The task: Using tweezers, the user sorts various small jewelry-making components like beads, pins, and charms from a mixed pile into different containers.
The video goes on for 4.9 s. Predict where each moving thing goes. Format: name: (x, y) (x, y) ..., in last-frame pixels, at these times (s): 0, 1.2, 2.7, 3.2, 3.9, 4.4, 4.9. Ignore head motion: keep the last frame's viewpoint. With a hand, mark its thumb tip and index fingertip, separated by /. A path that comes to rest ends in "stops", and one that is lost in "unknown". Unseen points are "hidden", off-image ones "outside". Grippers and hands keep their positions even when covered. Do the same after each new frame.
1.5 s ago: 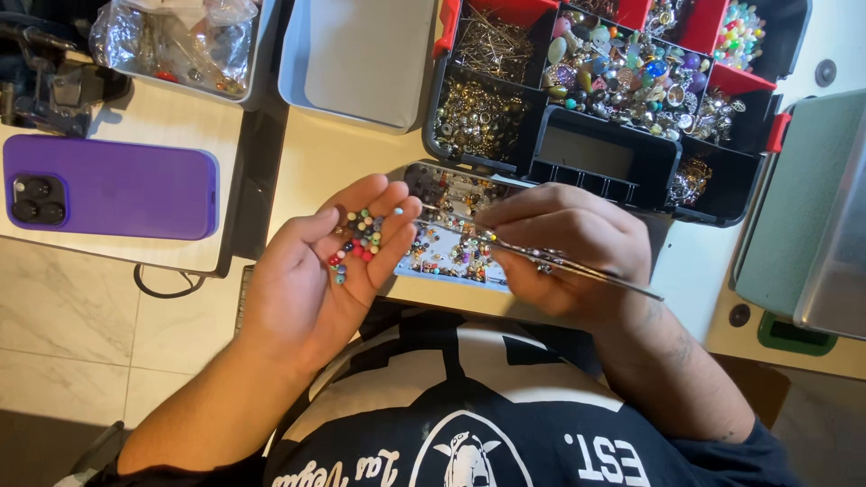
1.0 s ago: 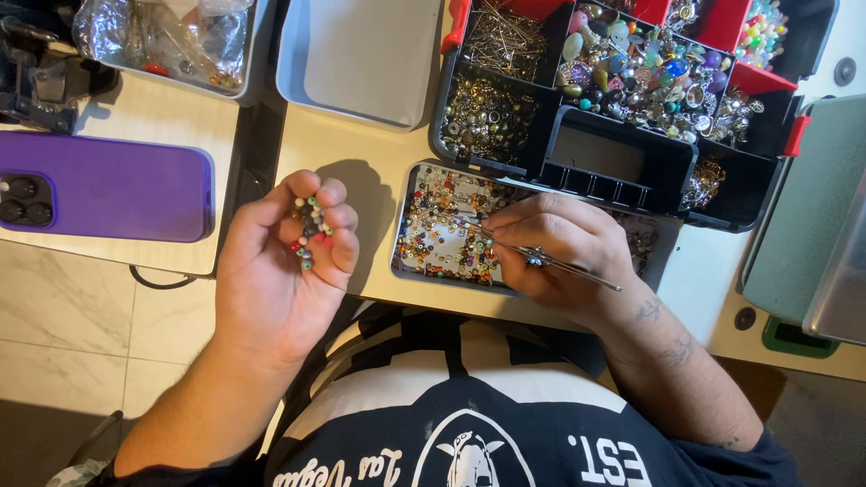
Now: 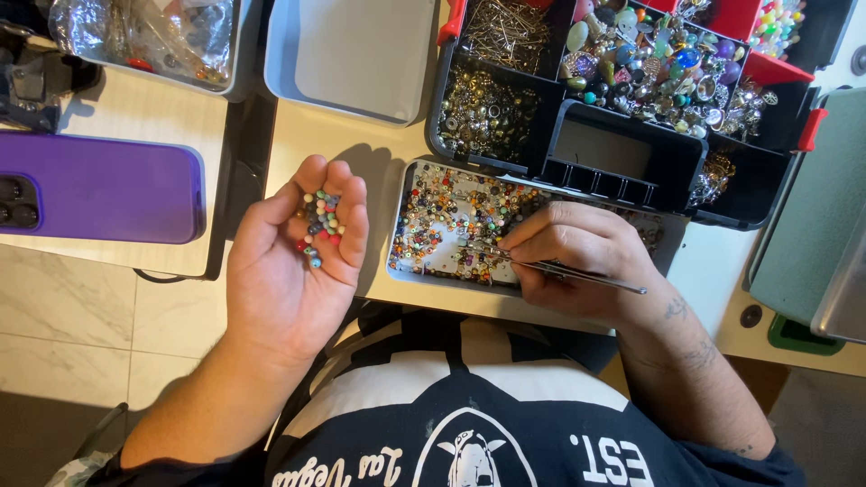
metal tweezers: (562, 268) (582, 281) (566, 273) (554, 281) (567, 274) (603, 308) (588, 274)
handful of colourful beads: (318, 225) (357, 234) (359, 239) (358, 239) (360, 241) (402, 254) (381, 241)
bunch of silver beads: hidden (577, 281) hidden hidden (561, 271) (570, 271) (579, 272)
left hand: (295, 188)/(320, 166) (339, 205)/(379, 172) (343, 213)/(379, 183) (342, 212)/(378, 184) (342, 215)/(378, 187) (394, 226)/(441, 201) (367, 215)/(409, 184)
right hand: (516, 254)/(519, 260) (531, 265)/(539, 269) (522, 257)/(524, 254) (520, 267)/(519, 264) (525, 259)/(529, 257) (552, 292)/(562, 286) (537, 256)/(549, 253)

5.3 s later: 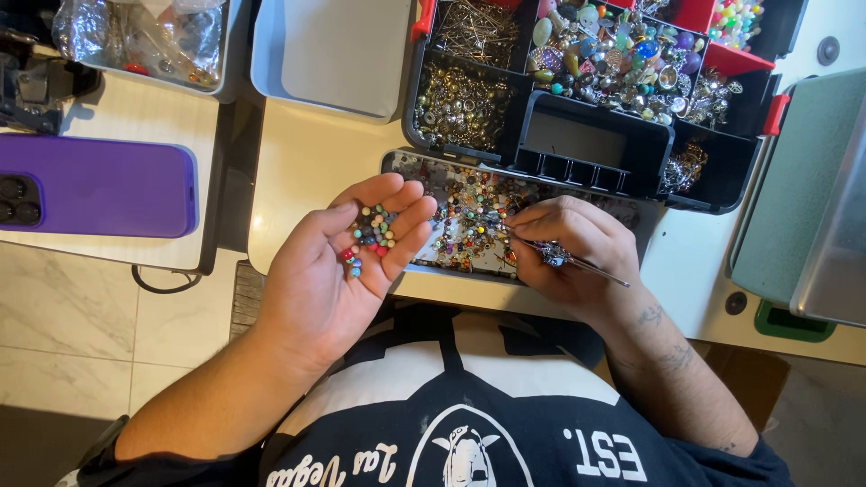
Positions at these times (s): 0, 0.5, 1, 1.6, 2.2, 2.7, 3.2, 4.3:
metal tweezers: (558, 253) (607, 271) (571, 255) (602, 250) (582, 234) (568, 226) (574, 226) (557, 227)
handful of colourful beads: (369, 235) (389, 243) (342, 226) (370, 235) (357, 231) (355, 227) (356, 226) (365, 232)
bunch of silver beads: (552, 253) (563, 259) (574, 266) (575, 254) (576, 241) (564, 235) (569, 234) (560, 233)
left hand: (355, 211)/(394, 183) (376, 217)/(420, 189) (323, 199)/(361, 165) (354, 212)/(399, 181) (342, 205)/(377, 180) (340, 202)/(376, 174) (338, 202)/(375, 171) (349, 208)/(387, 179)
right hand: (514, 236)/(522, 239) (554, 260)/(567, 251) (532, 253)/(534, 243) (557, 244)/(554, 235) (527, 228)/(535, 212) (519, 218)/(525, 206) (522, 219)/(530, 209) (512, 219)/(515, 209)

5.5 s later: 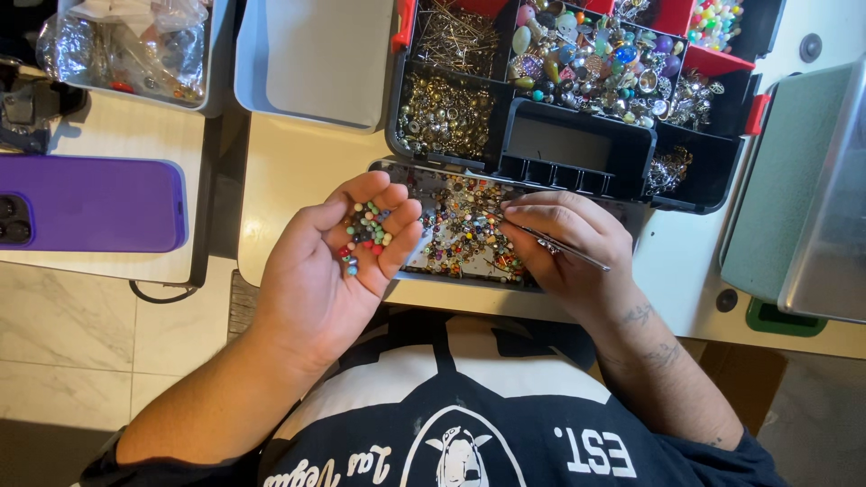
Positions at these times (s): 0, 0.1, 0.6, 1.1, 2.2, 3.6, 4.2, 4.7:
metal tweezers: (545, 238) (548, 238) (566, 238) (633, 271) (601, 263) (565, 244) (557, 250) (596, 256)
handful of colourful beads: (364, 234) (365, 234) (374, 235) (409, 239) (415, 237) (383, 228) (381, 229) (394, 235)
bunch of silver beads: (547, 245) (550, 245) (563, 244) hidden (590, 264) (567, 255) (555, 255) (585, 259)
left hand: (346, 203)/(380, 181) (349, 202)/(382, 182) (356, 209)/(392, 181) (399, 213)/(440, 188) (406, 207)/(445, 185) (367, 200)/(405, 172) (366, 203)/(404, 176) (381, 211)/(420, 183)
right hand: (504, 227)/(508, 216) (505, 227)/(511, 214) (515, 225)/(522, 217) (579, 259)/(589, 242) (553, 256)/(560, 240) (523, 240)/(532, 233) (515, 244)/(522, 236) (542, 243)/(543, 237)

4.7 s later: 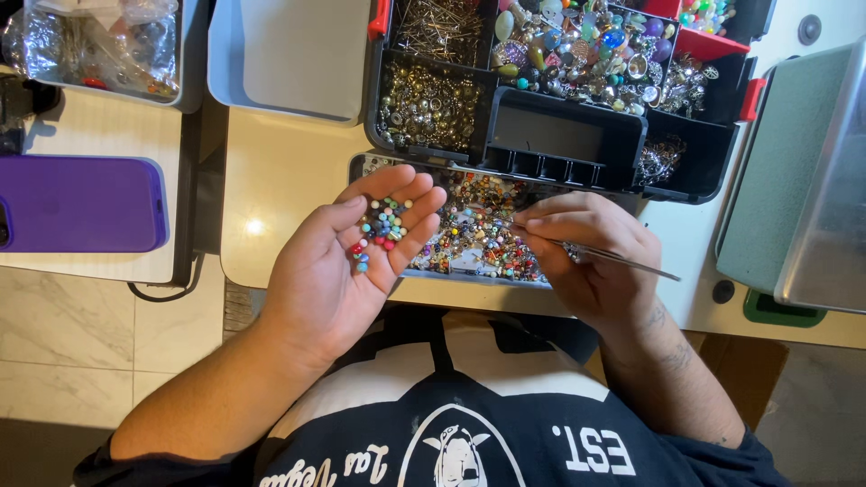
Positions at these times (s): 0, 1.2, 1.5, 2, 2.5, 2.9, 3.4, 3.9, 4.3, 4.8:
metal tweezers: (585, 249) (559, 235) (546, 264) (552, 257) (539, 258) (538, 258) (556, 287) (558, 287) (535, 266) (521, 262)
handful of colourful beads: (379, 230) (356, 232) (395, 239) (337, 225) (339, 230) (343, 232) (380, 245) (392, 247) (320, 226) (329, 230)
bunch of silver beads: (574, 252) (554, 243) (551, 250) (547, 263) (536, 262) (534, 261) (533, 264) (532, 267) stops
left hand: (365, 206)/(404, 176) (338, 209)/(376, 178) (381, 211)/(424, 184) (316, 201)/(353, 171) (318, 207)/(354, 177) (324, 212)/(361, 183) (368, 220)/(416, 197) (378, 221)/(426, 196) (296, 204)/(334, 168) (306, 207)/(346, 174)
right hand: (530, 236)/(531, 230) (510, 228)/(517, 218) (499, 265)/(503, 235) (505, 254)/(508, 248) (494, 254)/(497, 245) (492, 254)/(495, 245) (511, 280)/(513, 259) (517, 283)/(520, 262) (491, 262)/(490, 251) (476, 257)/(479, 248)

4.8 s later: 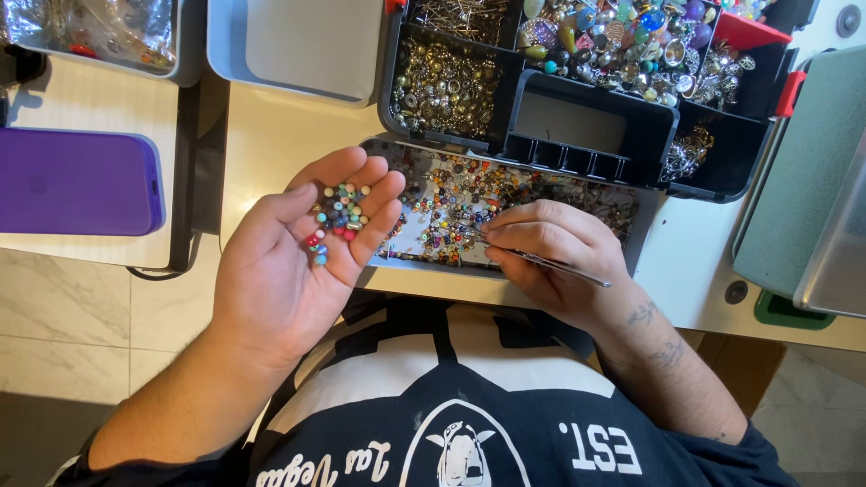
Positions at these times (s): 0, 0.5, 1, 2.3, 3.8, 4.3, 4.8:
metal tweezers: (539, 258) (595, 279) (576, 274) (619, 275) (551, 273) (553, 269) (615, 276)
handful of colourful beads: (337, 218) (357, 226) (362, 218) (389, 227) (372, 224) (373, 224) (432, 232)
bunch of silver beads: (552, 269) (555, 271) (558, 274) (595, 272) hidden hidden hidden
yellow bead: hidden hidden (361, 190) (388, 201) (366, 197) (367, 197) (434, 207)
left hand: (313, 193)/(355, 159) (339, 204)/(385, 174) (346, 193)/(390, 158) (374, 200)/(420, 175) (352, 198)/(396, 177) (355, 197)/(398, 178) (424, 204)/(475, 185)
right hand: (491, 252)/(494, 242) (540, 263)/(545, 249) (520, 263)/(523, 257) (559, 263)/(569, 249) (510, 268)/(506, 259) (512, 264)/(511, 256) (559, 269)/(568, 246)

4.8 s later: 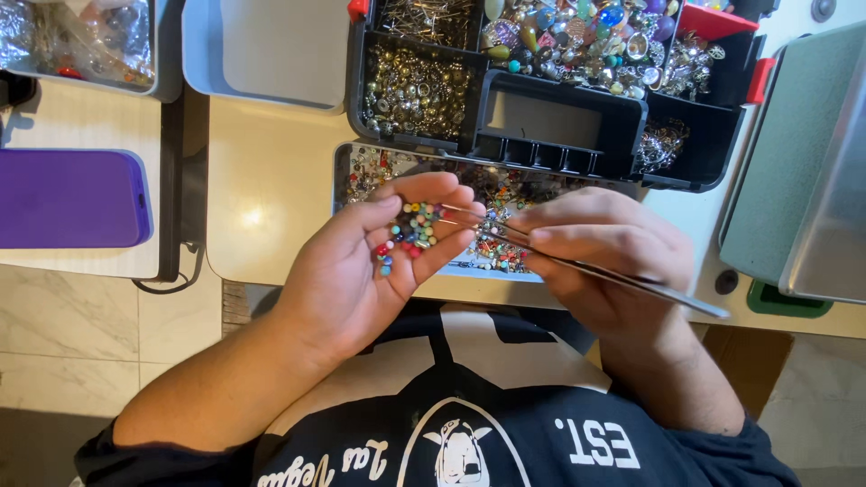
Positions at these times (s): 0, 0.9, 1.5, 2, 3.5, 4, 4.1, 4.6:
metal tweezers: (585, 266) (566, 245) (558, 269) (563, 209) (597, 277) (555, 281) (582, 277) (602, 273)
handful of colourful beads: (409, 231) (364, 221) (397, 235) (355, 227) (383, 233) (363, 230) (363, 230) (372, 226)
bunch of silver beads: hidden (561, 249) (562, 239) (563, 230) (583, 278) (574, 277) (572, 277) (585, 275)
yellow bead: (410, 207) (359, 195) (397, 212) (351, 201) (380, 208) (358, 204) (357, 204) (365, 202)
left hand: (400, 205)/(449, 183) (347, 196)/(390, 173) (386, 204)/(434, 186) (336, 201)/(381, 175) (369, 204)/(412, 183) (346, 203)/(388, 180) (343, 203)/(385, 180) (352, 199)/(394, 178)
right hand: (531, 262)/(538, 239) (514, 231)/(520, 225) (514, 263)/(518, 240) (524, 201)/(533, 198) (544, 269)/(551, 253) (514, 275)/(513, 267) (534, 265)/(536, 258) (546, 263)/(555, 261)

